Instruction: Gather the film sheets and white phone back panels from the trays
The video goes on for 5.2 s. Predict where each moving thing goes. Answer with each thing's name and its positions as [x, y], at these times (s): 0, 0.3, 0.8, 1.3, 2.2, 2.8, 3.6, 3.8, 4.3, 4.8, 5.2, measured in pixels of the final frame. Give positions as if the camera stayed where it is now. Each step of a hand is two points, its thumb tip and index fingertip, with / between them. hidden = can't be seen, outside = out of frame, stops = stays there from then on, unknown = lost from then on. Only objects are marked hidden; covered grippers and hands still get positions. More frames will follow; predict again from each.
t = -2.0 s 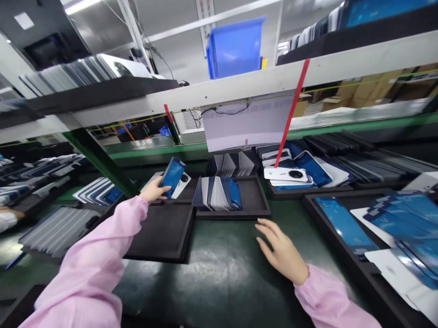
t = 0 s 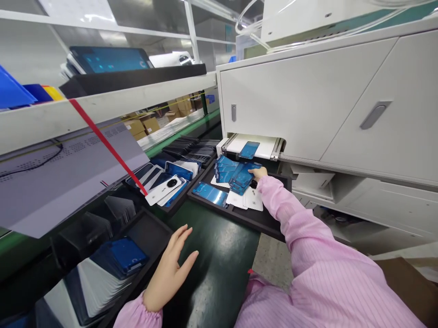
stack of white back panels with blue film: [243, 178] [249, 183] [216, 248] [215, 257] [195, 256] [196, 261] [196, 265] [184, 256] [173, 261] [182, 256] [180, 257]
bunch of blue film sheets: hidden hidden hidden [236, 177] [235, 175] [190, 233] [186, 240] [186, 235] hidden hidden hidden
left hand: [194, 252]/[194, 230] [202, 246]/[200, 225] [220, 255]/[213, 241] [212, 279]/[195, 233] [191, 246]/[201, 231] [188, 243]/[202, 240] [177, 245]/[199, 237] [173, 250]/[185, 236] [198, 258]/[174, 241] [204, 253]/[184, 237] [202, 253]/[185, 239]
right hand: [251, 163]/[251, 164] [254, 172]/[255, 171] [211, 258]/[210, 245] [223, 232]/[221, 232] [237, 160]/[239, 158] [202, 208]/[203, 204] [204, 214]/[206, 211] [208, 227]/[208, 225] [210, 248]/[215, 246] [229, 172]/[232, 163] [224, 172]/[225, 169]

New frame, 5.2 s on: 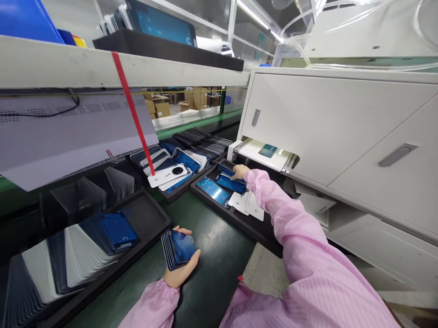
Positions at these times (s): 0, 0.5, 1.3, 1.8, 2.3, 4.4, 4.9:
stack of white back panels with blue film: [178, 248] [177, 247] [174, 250] [182, 276] [169, 247] [183, 243] [185, 244]
bunch of blue film sheets: [228, 170] [238, 164] [234, 170] [188, 257] hidden hidden hidden
left hand: [200, 249]/[184, 230] [194, 247]/[183, 234] [167, 236]/[186, 227] [173, 256]/[200, 251] [185, 256]/[163, 227] [190, 259]/[174, 236] [190, 261]/[176, 237]
right hand: [231, 173]/[232, 171] [237, 169]/[238, 168] [234, 177]/[235, 170] [179, 252]/[181, 252] [170, 278]/[156, 227] [238, 191]/[243, 186] [249, 198]/[251, 194]

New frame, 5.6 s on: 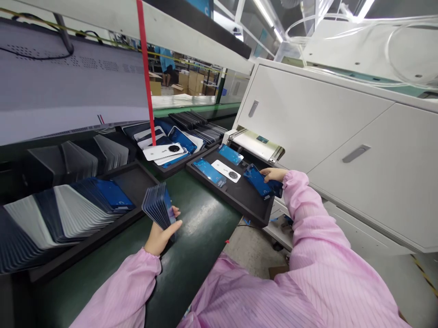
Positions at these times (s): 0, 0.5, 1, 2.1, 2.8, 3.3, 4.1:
stack of white back panels with blue film: [159, 207] [154, 208] [147, 207] [144, 207] [179, 224] [186, 217] [179, 218]
bunch of white phone back panels: [261, 181] [254, 180] [178, 202] [182, 205] hidden hidden hidden
left hand: [180, 220]/[175, 208] [173, 215]/[169, 203] [164, 211]/[170, 204] [169, 217]/[169, 203] [198, 242]/[199, 223] [198, 235]/[181, 207] [196, 235]/[183, 209]
right hand: [260, 182]/[256, 180] [253, 180]/[249, 173] [186, 201]/[181, 186] [184, 210]/[180, 195] [192, 246]/[191, 205] [198, 242]/[192, 193] [233, 192]/[231, 151]

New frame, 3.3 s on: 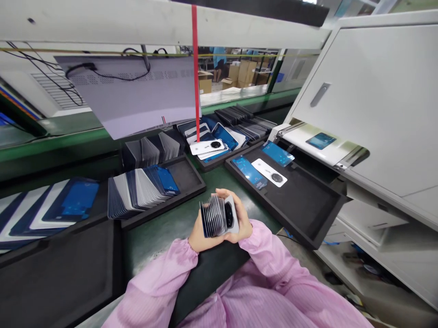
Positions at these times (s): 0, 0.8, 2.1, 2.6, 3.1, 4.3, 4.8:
single white phone back panel with blue film: [269, 172] [269, 172] [269, 172] [269, 172] [271, 176] [225, 216] hidden
left hand: [228, 236]/[215, 204] [225, 235]/[217, 206] [228, 239]/[223, 214] unknown
right hand: [225, 245]/[226, 194] [269, 206]/[273, 157] [213, 249]/[220, 188] [222, 252]/[218, 192] [278, 171]/[280, 170] [222, 242]/[212, 189] [212, 253]/[218, 188]

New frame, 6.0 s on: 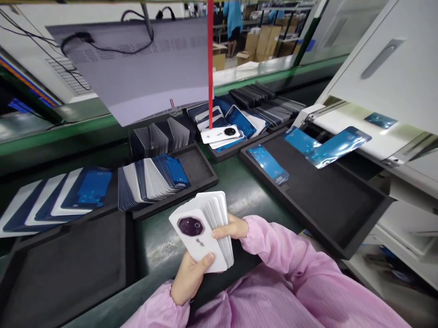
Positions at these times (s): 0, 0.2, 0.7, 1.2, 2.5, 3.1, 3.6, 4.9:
stack of white back panels with blue film: [203, 232] [205, 238] [205, 232] [196, 230] [186, 253] [185, 251] [185, 248] [178, 245]
single white phone back panel with blue film: hidden hidden hidden hidden hidden [193, 161] [181, 166] [175, 170]
left hand: [212, 255]/[216, 244] [214, 262]/[216, 255] [216, 260]/[222, 267] [210, 254]/[217, 261] [190, 282]/[206, 280] [188, 279]/[202, 277] [187, 276]/[202, 269] [183, 273]/[197, 268]
right hand: [214, 234]/[200, 222] [224, 214]/[206, 221] [222, 207]/[217, 188] [217, 205]/[218, 206] unknown

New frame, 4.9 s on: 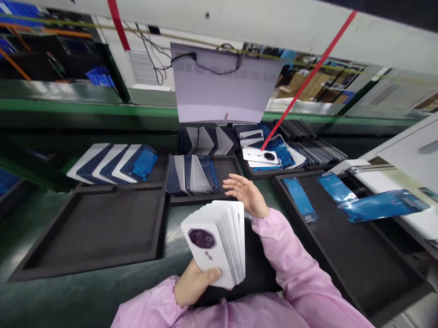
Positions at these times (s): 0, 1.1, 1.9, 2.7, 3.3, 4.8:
stack of white back panels with blue film: [216, 244] [232, 234] [232, 233] [241, 245] [230, 240] [222, 232]
left hand: [221, 271]/[229, 272] [230, 250]/[228, 233] [234, 257]/[230, 250] [232, 256]/[216, 221] [231, 255]/[238, 245] [225, 255]/[231, 243]
right hand: [244, 181]/[227, 175] [244, 229]/[237, 218] [251, 250]/[233, 215] [248, 225]/[239, 209] [235, 232]/[229, 215] [234, 228]/[232, 220]

